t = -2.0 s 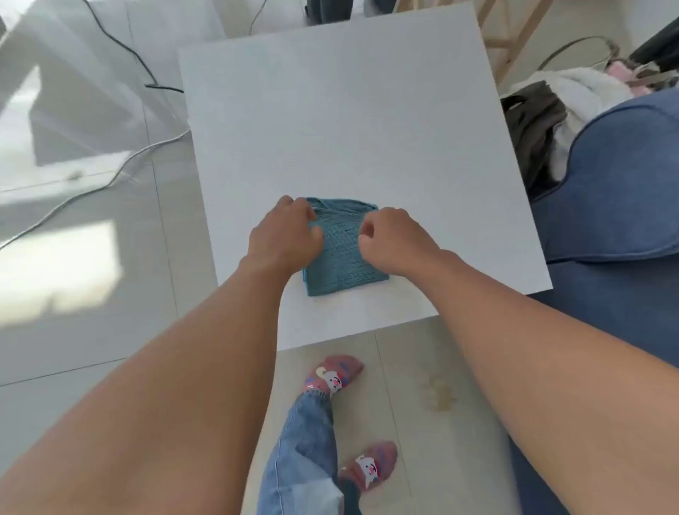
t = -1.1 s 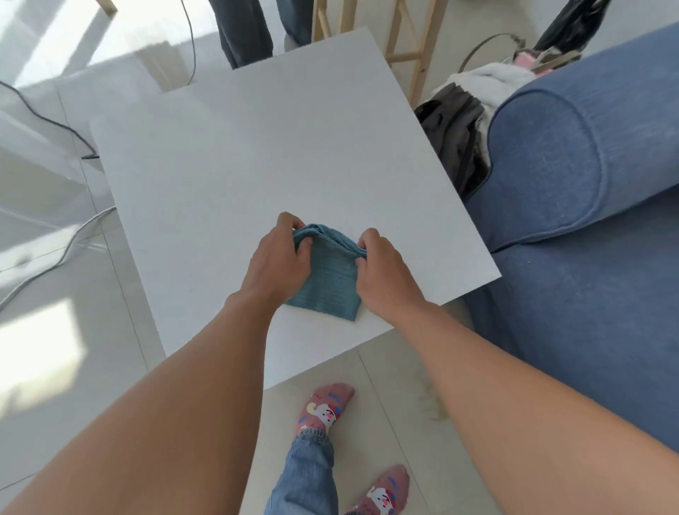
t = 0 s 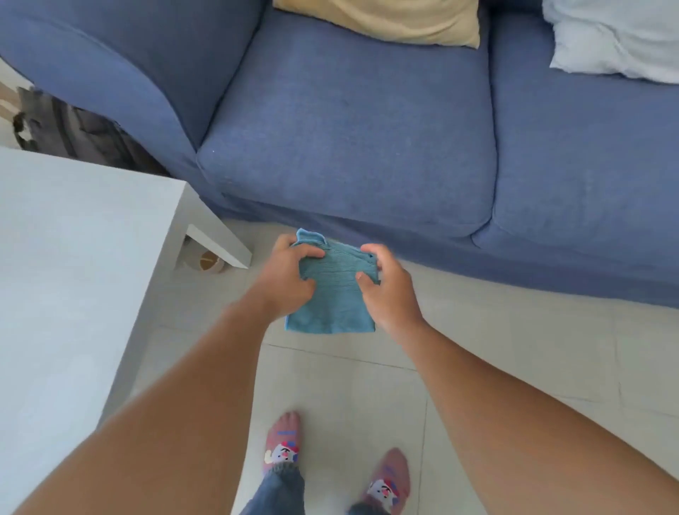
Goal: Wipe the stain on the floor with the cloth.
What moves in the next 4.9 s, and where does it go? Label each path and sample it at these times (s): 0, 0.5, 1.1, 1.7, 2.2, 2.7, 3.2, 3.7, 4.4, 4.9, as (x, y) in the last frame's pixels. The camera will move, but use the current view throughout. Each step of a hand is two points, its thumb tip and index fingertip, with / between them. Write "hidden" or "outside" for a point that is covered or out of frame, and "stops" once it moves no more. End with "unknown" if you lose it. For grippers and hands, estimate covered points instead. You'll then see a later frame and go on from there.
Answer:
folded teal cloth: (333, 287) (362, 303) (365, 307) (368, 312) (365, 310) (373, 319) (365, 293) (360, 294) (364, 314) (350, 313)
left hand: (305, 280)/(322, 252) (348, 301)/(358, 282) (350, 303)/(360, 286) (318, 328)/(293, 290) (319, 333)/(291, 294) (317, 340)/(292, 295) (316, 337)/(292, 296) (316, 336)/(292, 296) (303, 336)/(276, 297) (300, 340)/(275, 299)
right hand: (361, 273)/(358, 250) (379, 299)/(376, 284) (382, 304)/(382, 291) (353, 310)/(363, 291) (350, 309)/(361, 290) (359, 320)/(370, 300) (350, 291)/(357, 273) (347, 295)/(350, 275) (348, 316)/(356, 295) (333, 317)/(342, 294)

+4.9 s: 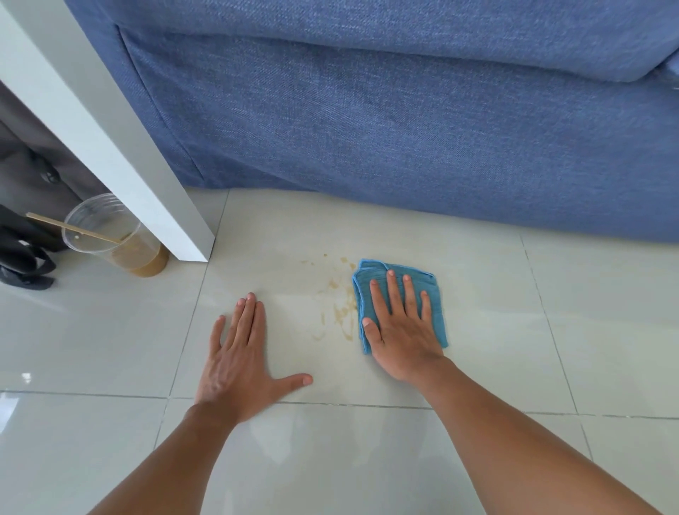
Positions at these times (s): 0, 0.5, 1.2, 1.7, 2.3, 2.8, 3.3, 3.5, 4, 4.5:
folded teal cloth: (400, 308) (357, 310) (339, 310) (319, 292) (351, 271) (391, 301) (398, 326) (393, 305) (340, 305) (407, 335)
right hand: (370, 318)/(377, 278) (325, 322)/(334, 281) (304, 324)/(309, 281) (282, 300)/(292, 261) (322, 271)/(339, 239) (363, 298)/(383, 266) (367, 327)/(387, 290) (361, 306)/(383, 269) (305, 314)/(316, 273) (374, 338)/(392, 300)

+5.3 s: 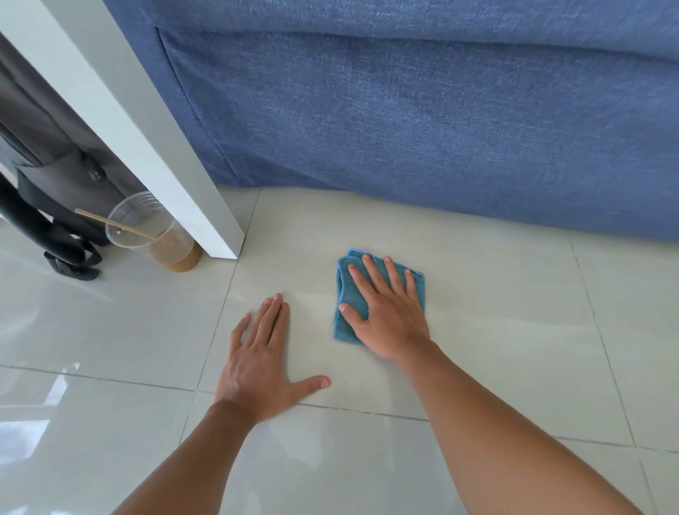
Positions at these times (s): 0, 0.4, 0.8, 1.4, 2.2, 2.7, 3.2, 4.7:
folded teal cloth: (380, 298) (436, 306) (444, 337) (354, 317) (386, 326) (446, 337) (370, 327) (369, 332)
left hand: (329, 376)/(281, 302) (328, 376)/(281, 301) (330, 376)/(283, 302) (330, 380)/(282, 302) (330, 386)/(282, 303) (332, 386)/(282, 303) (334, 385)/(282, 302) (341, 291)/(343, 284)
right hand: (345, 304)/(355, 264) (402, 307)/(418, 270) (407, 342)/(420, 297) (318, 329)/(321, 284) (351, 333)/(359, 290) (410, 331)/(437, 297) (330, 335)/(349, 291) (390, 306)/(386, 305)

